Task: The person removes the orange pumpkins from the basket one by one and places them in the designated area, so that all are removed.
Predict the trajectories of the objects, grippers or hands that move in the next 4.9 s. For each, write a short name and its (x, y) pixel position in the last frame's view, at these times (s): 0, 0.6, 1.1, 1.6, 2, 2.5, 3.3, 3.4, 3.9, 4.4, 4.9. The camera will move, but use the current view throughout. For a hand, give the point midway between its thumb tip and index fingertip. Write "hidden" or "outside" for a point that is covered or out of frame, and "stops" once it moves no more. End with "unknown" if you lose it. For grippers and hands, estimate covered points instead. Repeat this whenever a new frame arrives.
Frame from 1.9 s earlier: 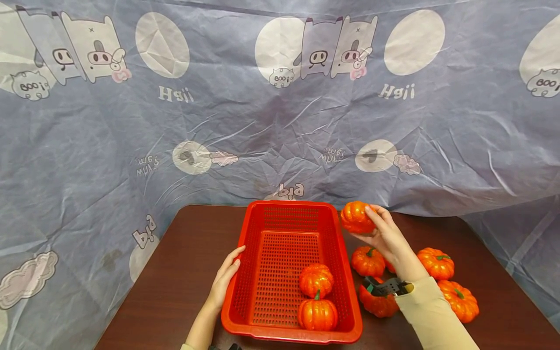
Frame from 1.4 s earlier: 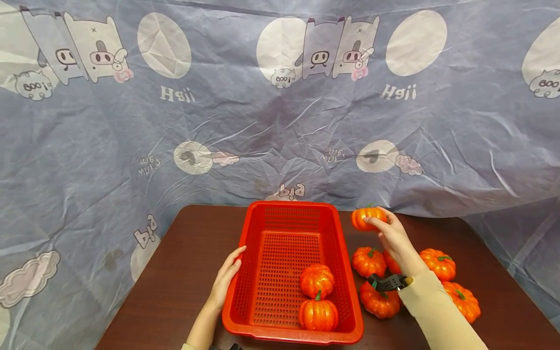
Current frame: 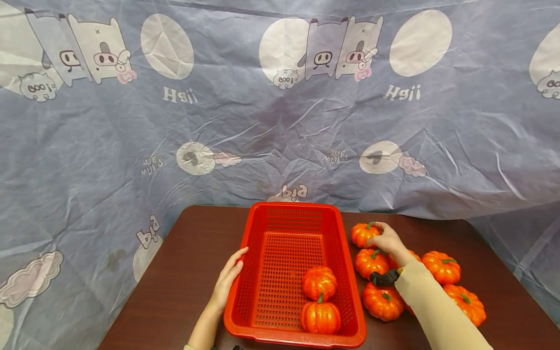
right hand: (376, 234) (377, 231) (381, 219) (371, 211) (350, 222) (329, 272) (326, 306) (326, 307) (328, 299) (327, 301) (331, 309)

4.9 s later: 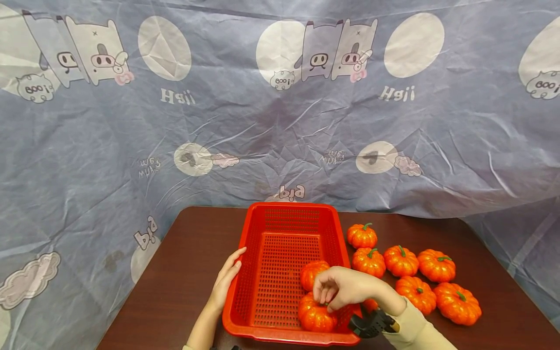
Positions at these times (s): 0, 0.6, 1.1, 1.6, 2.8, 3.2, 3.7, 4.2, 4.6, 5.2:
small orange pumpkin: (318, 313) (317, 313) (318, 314) (318, 314) (367, 234) (386, 222) (396, 223) (392, 231) stops
right hand: (329, 307) (329, 307) (326, 305) (328, 294) (382, 214) (403, 203) (413, 207) (409, 217) (408, 220) (410, 225)

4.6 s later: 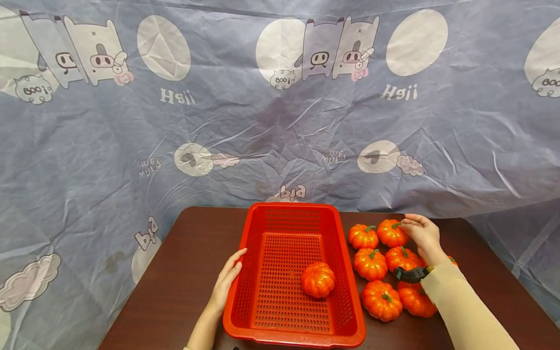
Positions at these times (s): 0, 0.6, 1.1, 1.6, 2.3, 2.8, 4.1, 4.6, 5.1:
small orange pumpkin: (318, 280) (318, 280) (318, 280) (318, 280) (318, 280) (318, 280) (314, 306) (307, 295) (302, 264)
right hand: (410, 220) (412, 225) (402, 211) (370, 212) (321, 252) (313, 271) (316, 302) (311, 289) (312, 258)

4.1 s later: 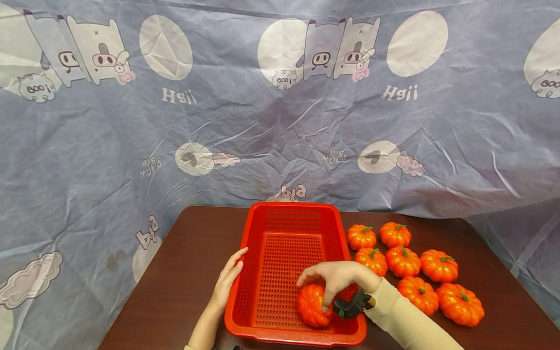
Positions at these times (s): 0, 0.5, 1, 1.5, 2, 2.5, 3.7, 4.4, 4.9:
small orange pumpkin: (315, 304) (308, 293) (304, 263) (326, 241) (367, 218) (385, 215) (433, 216) (427, 232) (422, 237)
right hand: (317, 300) (312, 287) (313, 257) (337, 239) (378, 219) (400, 209) (442, 214) (435, 232) (431, 235)

